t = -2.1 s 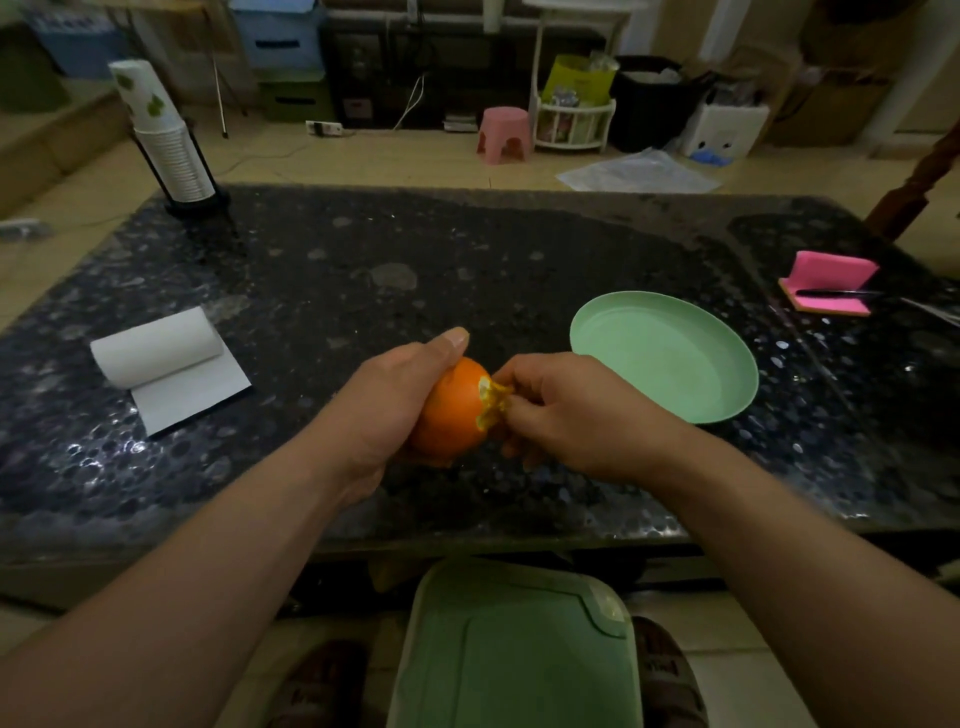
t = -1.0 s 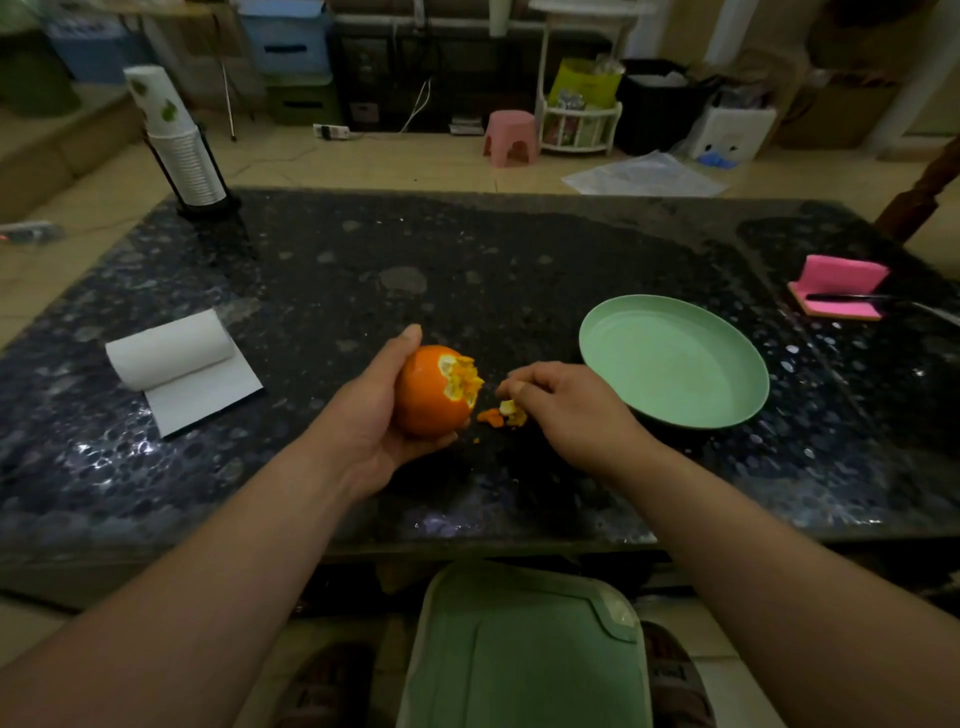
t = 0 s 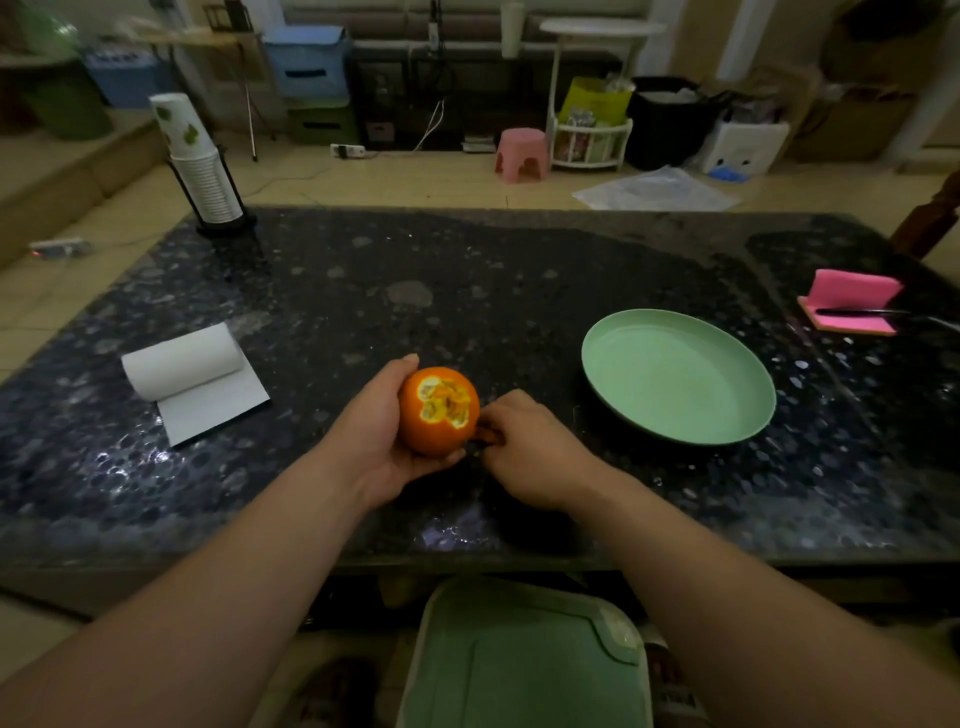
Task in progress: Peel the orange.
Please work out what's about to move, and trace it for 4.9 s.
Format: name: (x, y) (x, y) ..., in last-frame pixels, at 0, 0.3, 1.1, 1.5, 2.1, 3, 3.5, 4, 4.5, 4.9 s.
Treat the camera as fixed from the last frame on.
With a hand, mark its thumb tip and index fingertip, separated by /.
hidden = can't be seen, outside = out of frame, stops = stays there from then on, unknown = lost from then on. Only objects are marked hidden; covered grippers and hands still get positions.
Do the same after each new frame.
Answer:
orange: (438, 410) (437, 407) (445, 408) (441, 401) (435, 391) (431, 392) (437, 392) (439, 386) (418, 384) (375, 389)
small orange peel piece: hidden hidden hidden hidden hidden hidden hidden hidden (468, 396) (435, 387)
left hand: (418, 359)/(443, 389) (422, 353)/(448, 381) (440, 345)/(447, 367) (439, 340)/(443, 360) (434, 333)/(435, 345) (436, 348)/(420, 339) (441, 349)/(427, 343) (462, 348)/(437, 336) (401, 329)/(432, 355) (347, 335)/(423, 369)
right hand: (489, 454)/(476, 442) (492, 376)/(480, 384) (468, 419)/(459, 381) (471, 406)/(462, 375) (469, 392)/(456, 370) (459, 411)/(444, 412) (471, 416)/(450, 421) (471, 411)/(462, 418) (472, 408)/(462, 395) (442, 402)/(429, 378)

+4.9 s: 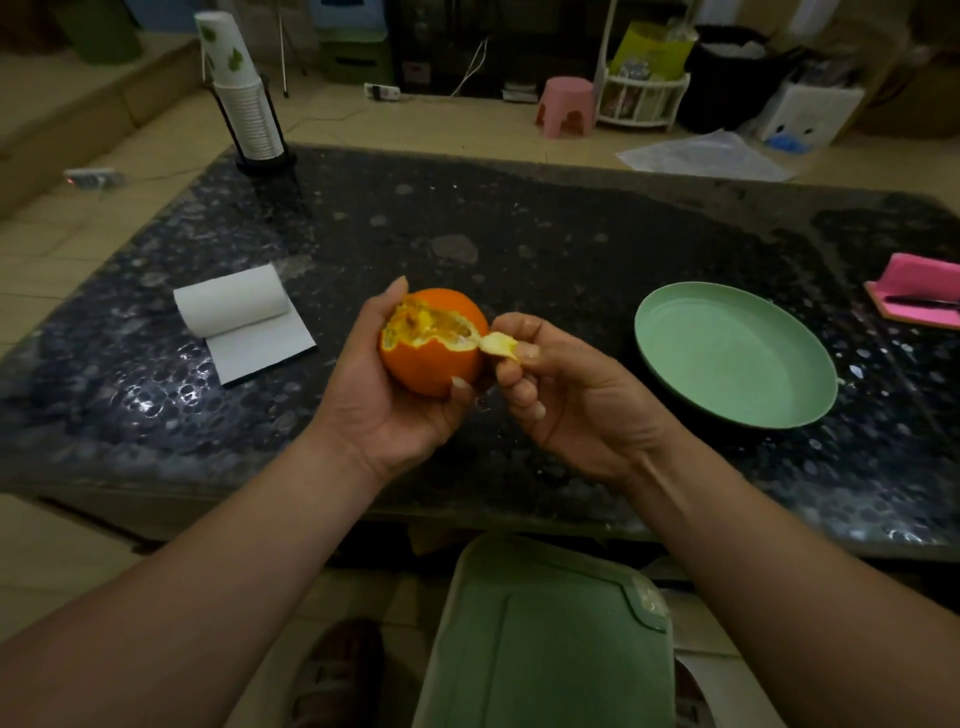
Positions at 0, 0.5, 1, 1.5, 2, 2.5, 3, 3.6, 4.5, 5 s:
orange: (435, 342) (426, 353) (470, 363) (483, 375) (490, 379) (484, 381) (489, 386) (484, 380) (438, 338) (452, 352)
small orange peel piece: (501, 345) (517, 403) stops
small orange peel piece: hidden hidden hidden hidden hidden hidden (542, 364) (540, 364) (561, 321) (546, 407)
left hand: (412, 284)/(484, 325) (408, 288)/(445, 328) (459, 284)/(486, 327) (488, 306)/(497, 336) (496, 307)/(505, 339) (494, 315)/(503, 342) (496, 319)/(505, 346) (496, 320)/(504, 327) (415, 275)/(488, 324) (440, 291)/(474, 337)
right hand: (507, 361)/(494, 336) (518, 375)/(499, 369) (508, 354)/(506, 339) (522, 366)/(522, 367) (527, 366)/(516, 350) (524, 375)/(506, 350) (535, 373)/(507, 352) (521, 376)/(507, 373) (558, 333)/(535, 320) (539, 371)/(528, 377)

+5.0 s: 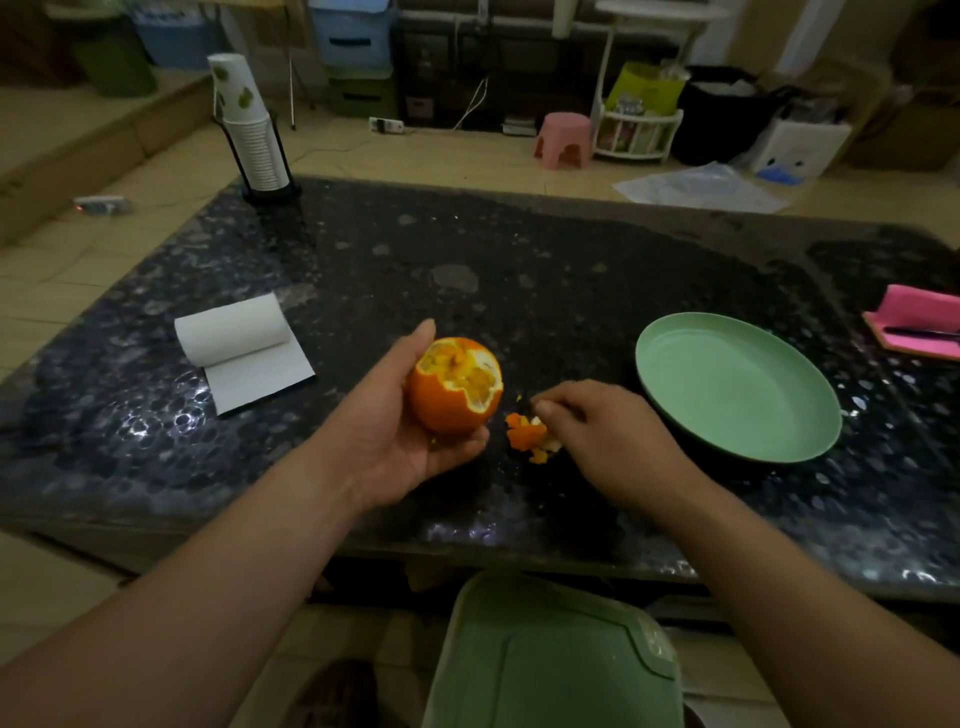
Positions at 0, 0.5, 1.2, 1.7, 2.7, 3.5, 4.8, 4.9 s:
orange: (453, 384) (479, 412) (484, 427) (479, 442) (481, 445) (448, 388) (472, 393) (468, 385)
curled orange peel piece: hidden hidden hidden hidden (538, 408) (554, 418) (546, 456) (546, 456)
left hand: (442, 324)/(475, 368) (490, 341)/(501, 380) (518, 370)/(504, 394) (511, 384)/(503, 409) (518, 387)/(508, 414) (435, 327)/(487, 372) (465, 311)/(511, 383) (458, 316)/(503, 378)
right hand: (540, 403)/(530, 408) (520, 395)/(513, 384) (517, 417)/(516, 400) (521, 422)/(517, 425) (527, 418)/(507, 420) (569, 404)/(547, 401) (517, 397)/(521, 384) (518, 391)/(522, 378)

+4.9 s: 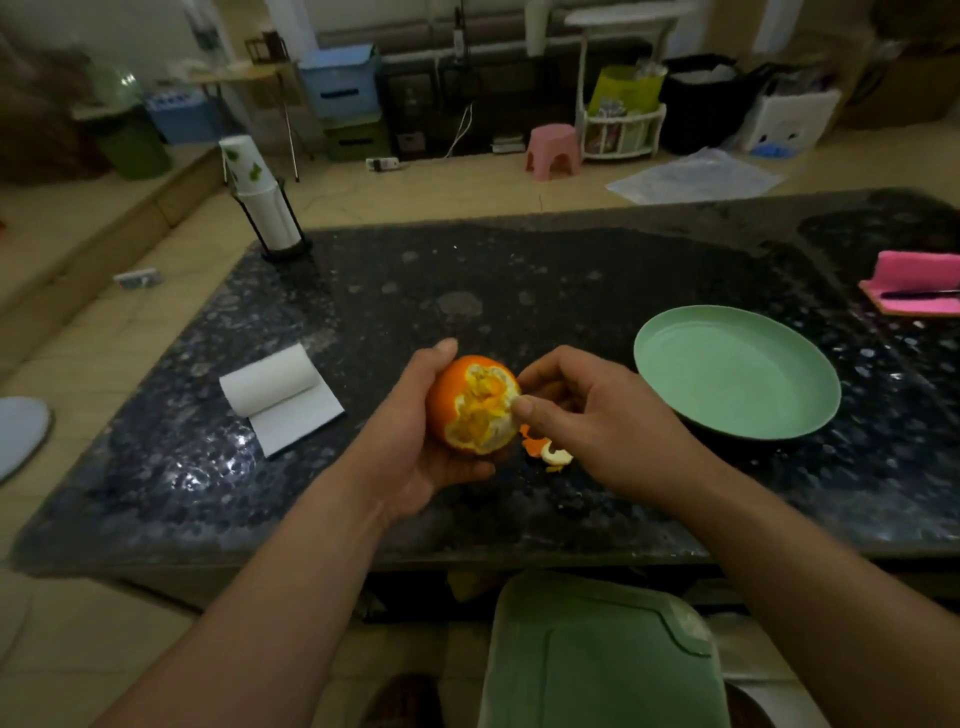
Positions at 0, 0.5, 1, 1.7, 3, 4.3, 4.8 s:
orange: (474, 404) (484, 416) (511, 429) (515, 422) (491, 417) (490, 427) (502, 431)
left hand: (457, 345)/(505, 393) (459, 347)/(518, 408) (510, 372)/(530, 410) (512, 371)/(532, 401) (487, 359)/(519, 387) (491, 360)/(516, 405) (509, 370)/(522, 403)
right hand: (518, 403)/(521, 391) (528, 404)/(517, 403) (537, 421)/(543, 423) (544, 415)/(535, 410) (558, 403)/(552, 441) (532, 419)/(528, 411) (540, 421)/(540, 414)

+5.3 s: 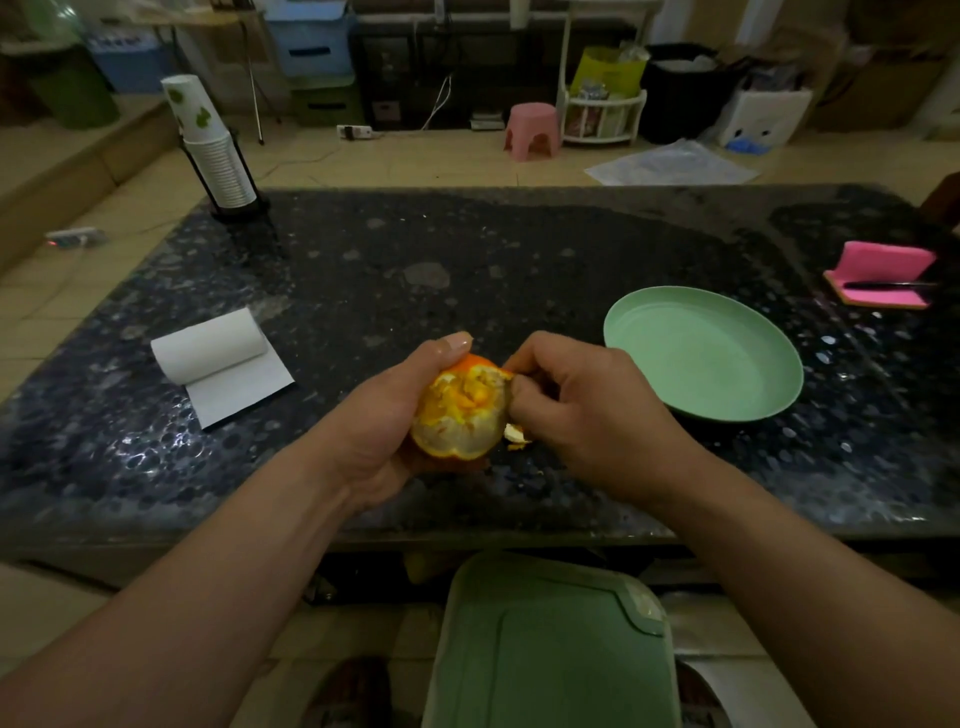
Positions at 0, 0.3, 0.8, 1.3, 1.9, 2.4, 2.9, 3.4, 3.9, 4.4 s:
orange: (461, 407) (467, 414) (454, 402) (462, 404) (457, 386) (465, 406) (469, 413) (471, 421) stops
left hand: (473, 343)/(491, 383) (483, 349)/(496, 381) (468, 335)/(486, 368) (461, 343)/(495, 373) (433, 330)/(490, 364) (466, 332)/(498, 391) (478, 341)/(503, 403) (487, 354)/(501, 405) (489, 360)/(496, 396) (481, 367)/(494, 391)
right hand: (513, 388)/(513, 397) (509, 397)/(516, 402) (510, 378)/(510, 386) (527, 387)/(514, 399) (536, 406)/(517, 373) (513, 391)/(512, 393) (519, 401)/(527, 408) (520, 408)/(529, 425) (514, 415)/(538, 434) (523, 409)/(532, 442)

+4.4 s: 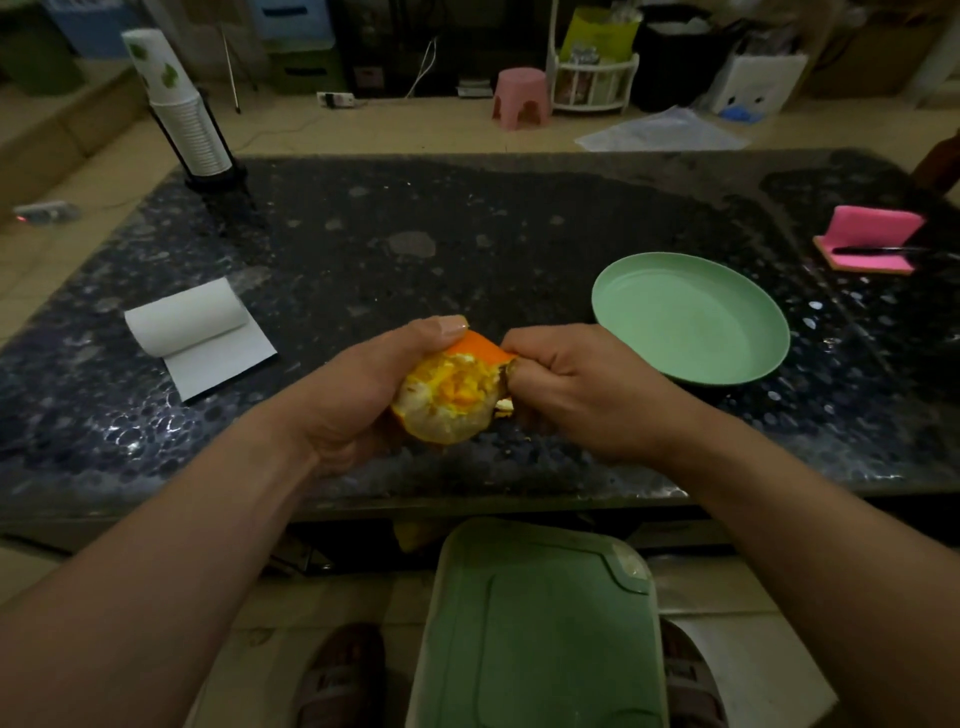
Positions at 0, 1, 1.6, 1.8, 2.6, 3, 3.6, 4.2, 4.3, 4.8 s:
orange: (450, 389) (449, 396) (452, 420) (450, 418) (435, 380) (443, 383) (455, 388) (465, 394) (463, 397) (447, 400)
left hand: (465, 327)/(479, 355) (481, 329)/(499, 377) (484, 356)/(497, 387) (482, 364)/(492, 384) (447, 320)/(466, 348) (459, 321)/(474, 350) (469, 332)/(475, 350) (497, 341)/(486, 356) (489, 341)/(486, 357) (469, 333)/(505, 370)
right hand: (509, 371)/(517, 404) (492, 362)/(514, 391) (499, 386)/(528, 398) (501, 381)/(519, 405) (521, 361)/(508, 355) (488, 381)/(486, 369) (494, 375)/(501, 382) (503, 386)/(531, 404) (507, 387)/(526, 406) (512, 389)/(519, 403)

